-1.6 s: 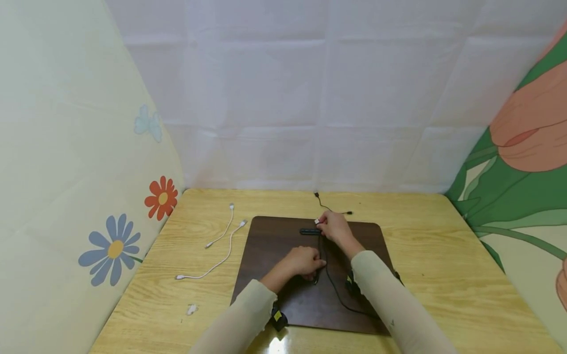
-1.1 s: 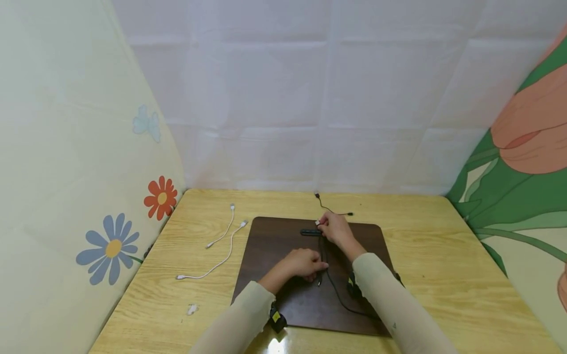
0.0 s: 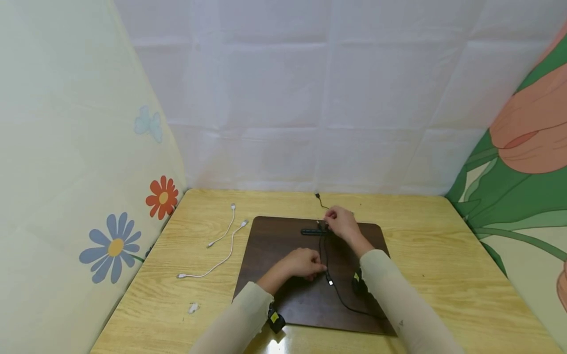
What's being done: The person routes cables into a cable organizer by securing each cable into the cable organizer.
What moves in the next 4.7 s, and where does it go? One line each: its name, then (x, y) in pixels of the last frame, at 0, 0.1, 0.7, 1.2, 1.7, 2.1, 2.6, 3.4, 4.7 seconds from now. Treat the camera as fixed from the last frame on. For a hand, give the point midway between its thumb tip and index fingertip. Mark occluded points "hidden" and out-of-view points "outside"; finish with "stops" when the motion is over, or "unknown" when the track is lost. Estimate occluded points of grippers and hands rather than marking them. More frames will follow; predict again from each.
short black USB cable: (325, 207) (325, 207) (325, 207) (325, 207) (325, 207) (325, 207) (330, 209) (332, 206) (331, 187)
left hand: (325, 273) (325, 273) (314, 265) (301, 259) (303, 262) unknown
right hand: (329, 219) (330, 217) (341, 209) (345, 207) (342, 210) (341, 214) (342, 217) (346, 216) (342, 192)

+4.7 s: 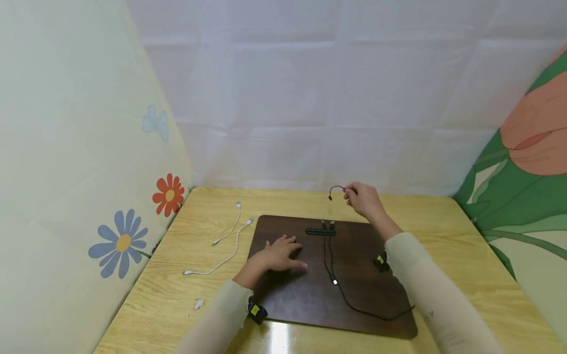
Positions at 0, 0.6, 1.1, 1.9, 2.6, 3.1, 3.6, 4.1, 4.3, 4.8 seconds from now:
short black USB cable: (338, 186) (329, 185) (323, 194) (313, 218) (311, 227) (314, 237) (317, 243) stops
left hand: (307, 257) (312, 227) (314, 220) (309, 214) (315, 212) (319, 219) (322, 223) stops
right hand: (349, 191) (341, 189) (333, 200) (325, 228) (321, 248) (319, 259) (322, 270) (325, 275) stops

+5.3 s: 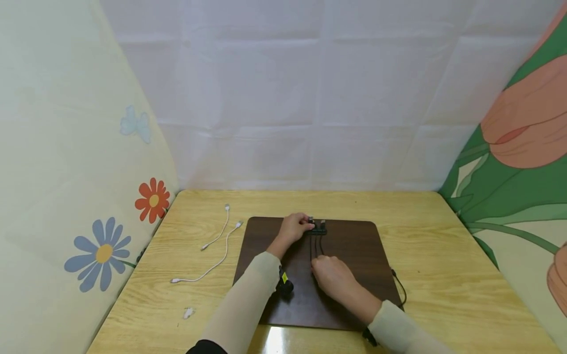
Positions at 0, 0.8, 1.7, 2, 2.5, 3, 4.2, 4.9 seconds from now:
left hand: (315, 225) (315, 225) (313, 225) (312, 225) (312, 225) (312, 225) (311, 226) (303, 231)
right hand: (318, 274) (323, 274) (324, 280) (323, 280) (321, 280) (321, 280) (328, 266) (342, 248)

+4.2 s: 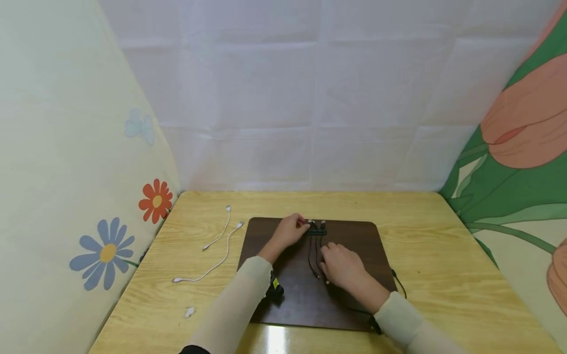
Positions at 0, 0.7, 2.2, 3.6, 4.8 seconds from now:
left hand: (310, 226) (302, 231) (252, 221) (225, 229) (218, 227)
right hand: (327, 265) (341, 248) unknown

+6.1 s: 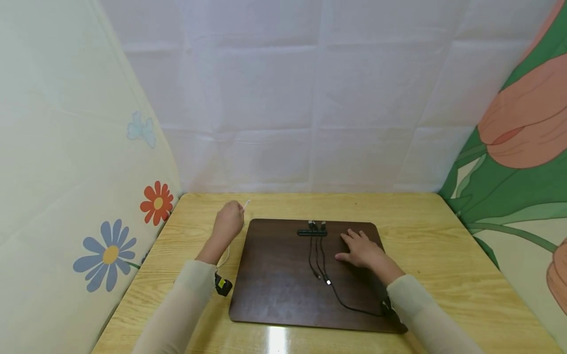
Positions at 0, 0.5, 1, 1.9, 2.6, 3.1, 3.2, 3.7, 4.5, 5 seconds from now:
short white USB cable: (243, 209) (254, 210) (265, 217) (288, 224) (301, 230) (305, 234) (305, 235) (308, 242) stops
left hand: (242, 212) (254, 212) (267, 217) (290, 226) (302, 232) (304, 238) (304, 240) (306, 252) (303, 257) (301, 258)
right hand: (342, 247) (344, 243) (335, 234) (314, 225) (311, 219) (311, 219) (312, 220) (312, 221) (309, 224) (308, 226)

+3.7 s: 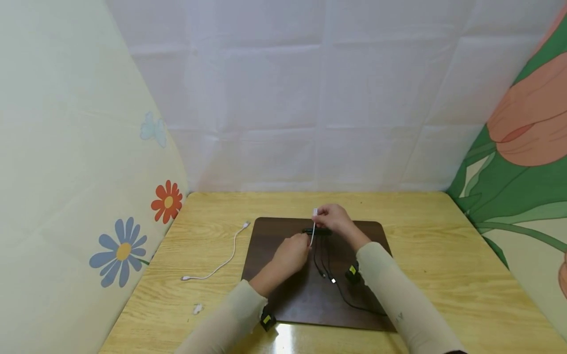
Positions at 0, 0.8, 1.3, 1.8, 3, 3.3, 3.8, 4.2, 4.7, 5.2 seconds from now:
left hand: (311, 250) (308, 255) (306, 256) (309, 258) (304, 267) (303, 265) (296, 253) (281, 246) (265, 242) (255, 236)
right hand: (316, 220) (314, 223) (313, 224) (312, 225) (311, 225) (314, 222) (323, 218) (332, 220) (343, 228) (348, 237)

